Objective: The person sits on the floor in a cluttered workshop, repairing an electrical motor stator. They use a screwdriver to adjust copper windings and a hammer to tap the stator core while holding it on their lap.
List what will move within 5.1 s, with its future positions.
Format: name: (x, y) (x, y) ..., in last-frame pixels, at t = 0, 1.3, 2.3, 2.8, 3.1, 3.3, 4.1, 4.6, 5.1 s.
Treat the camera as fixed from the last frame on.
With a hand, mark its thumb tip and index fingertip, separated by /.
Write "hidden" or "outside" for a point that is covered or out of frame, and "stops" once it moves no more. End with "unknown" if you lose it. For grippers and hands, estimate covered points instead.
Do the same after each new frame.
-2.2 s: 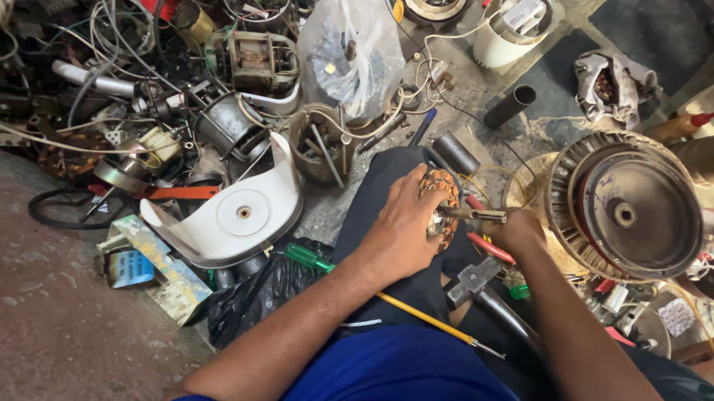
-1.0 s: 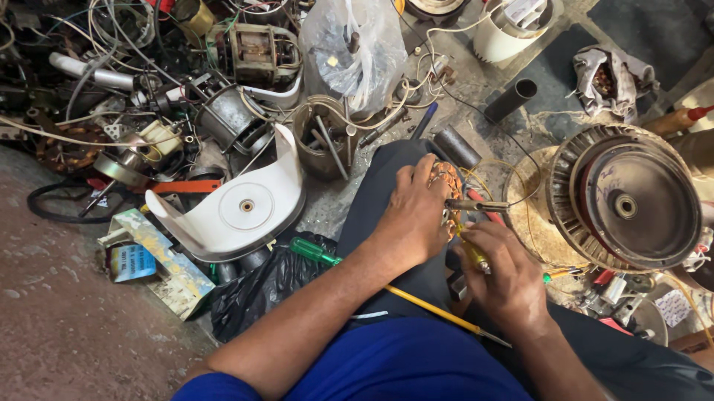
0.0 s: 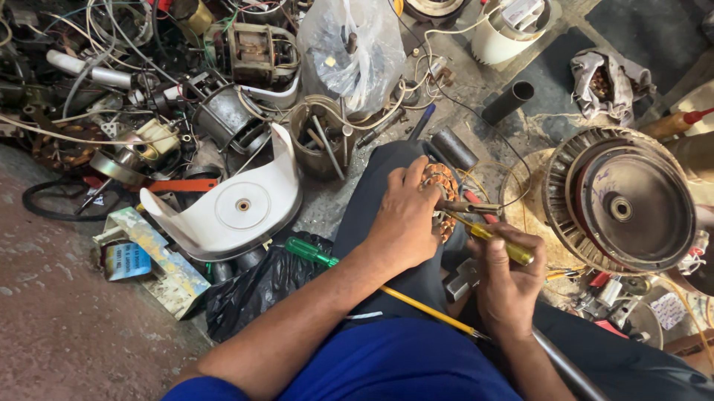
short yellow-handled screwdriver: (491, 236) (444, 290) stops
long thin dark wire: (503, 137) hidden (463, 127) (472, 133) stops
left hand: (439, 234)/(435, 199) (438, 215)/(434, 194) (431, 208)/(425, 192) (431, 202)/(424, 179) (432, 207)/(428, 198) (440, 217)/(436, 209) (441, 247)/(472, 227) (451, 223)/(447, 215) (436, 217)/(437, 216)
right hand: (496, 240)/(506, 236) (504, 188)/(497, 185) (488, 206)/(492, 197) (491, 208)/(494, 205) (484, 222)/(497, 203) (445, 229)/(449, 208) (460, 225)/(455, 225) (451, 228)/(451, 225) (446, 236)/(453, 233)

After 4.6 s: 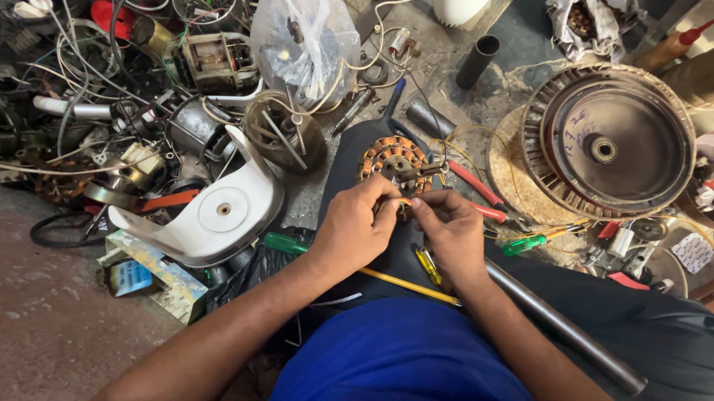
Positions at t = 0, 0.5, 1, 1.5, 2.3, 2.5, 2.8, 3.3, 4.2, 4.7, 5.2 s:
long thin dark wire: (428, 107) (428, 107) (428, 107) (428, 107) (428, 107) (428, 107) (428, 107) (428, 107) (426, 103) (444, 98) (457, 84)
left hand: (398, 199)/(393, 191) (391, 195)/(394, 194) (392, 206)/(390, 208) (393, 208)/(399, 204) (395, 208)/(401, 202) (394, 208)/(401, 203) (394, 209)/(398, 206) (394, 210)/(401, 202) (375, 194)/(376, 189) (386, 177)/(393, 172) (384, 184)/(383, 177)
right hand: (415, 204)/(417, 201) (410, 213)/(417, 210) (406, 211)/(410, 205) (415, 207)/(418, 196) (417, 211)/(421, 199) (411, 204)/(411, 202) (413, 209)/(419, 197) (416, 213)/(411, 206) (426, 153)/(426, 150) (449, 158)/(450, 151) (466, 148)/(462, 138)

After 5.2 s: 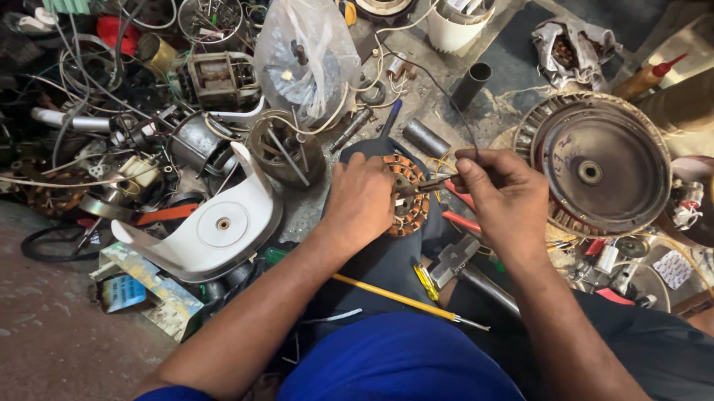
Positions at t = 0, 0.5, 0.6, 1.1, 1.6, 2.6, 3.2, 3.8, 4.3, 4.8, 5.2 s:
copper-wound motor stator with shaft: (405, 195) (410, 198) (405, 195) (406, 195) (404, 198) (410, 200) (411, 200) (413, 200) (399, 194) (399, 185) (395, 183)
long thin dark wire: (455, 106) (453, 120) (453, 116) (458, 118) (482, 108) (458, 116) (462, 114) (448, 119) (466, 109) (453, 101) (449, 105)
left hand: (386, 198)/(385, 191) (395, 209)/(390, 194) (387, 204)/(384, 190) (385, 199)/(383, 195) (390, 203)/(384, 197) (391, 197)/(390, 193) (395, 196)/(393, 185) (396, 206)/(394, 196) (389, 197)/(390, 180) (383, 184)/(384, 156) (388, 183)/(386, 169)
right hand: (465, 166)/(461, 156) (445, 184)/(450, 181) (448, 183)/(451, 181) (457, 180)/(462, 179) (477, 172)/(481, 171) (442, 191)/(447, 189) (448, 194)/(449, 188) (456, 192)/(457, 188) (461, 189)/(460, 186) (464, 190)/(467, 188) (468, 193)/(469, 191)

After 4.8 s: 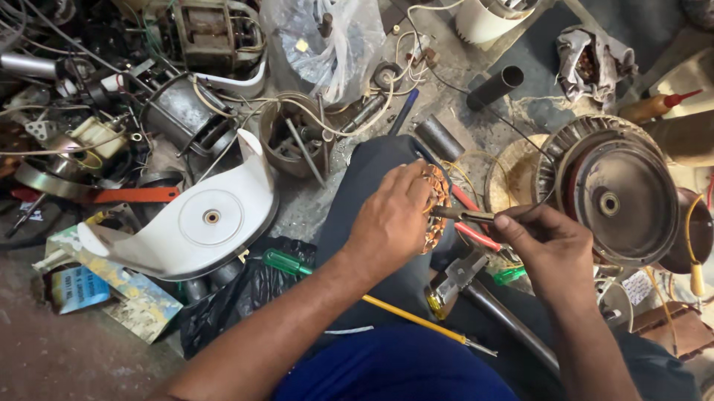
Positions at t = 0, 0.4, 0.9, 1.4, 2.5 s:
long thin dark wire: (511, 125) (510, 130) (522, 121) (554, 122) (563, 108)
left hand: (421, 207)/(426, 175) (428, 208)/(430, 193) (420, 213)/(419, 196) (423, 210)/(422, 195) (426, 227)/(412, 197)
right hand: (503, 221)/(503, 218) (509, 227)/(508, 222) (520, 220)/(522, 218) (556, 215)/(563, 212) (502, 218)/(512, 192)

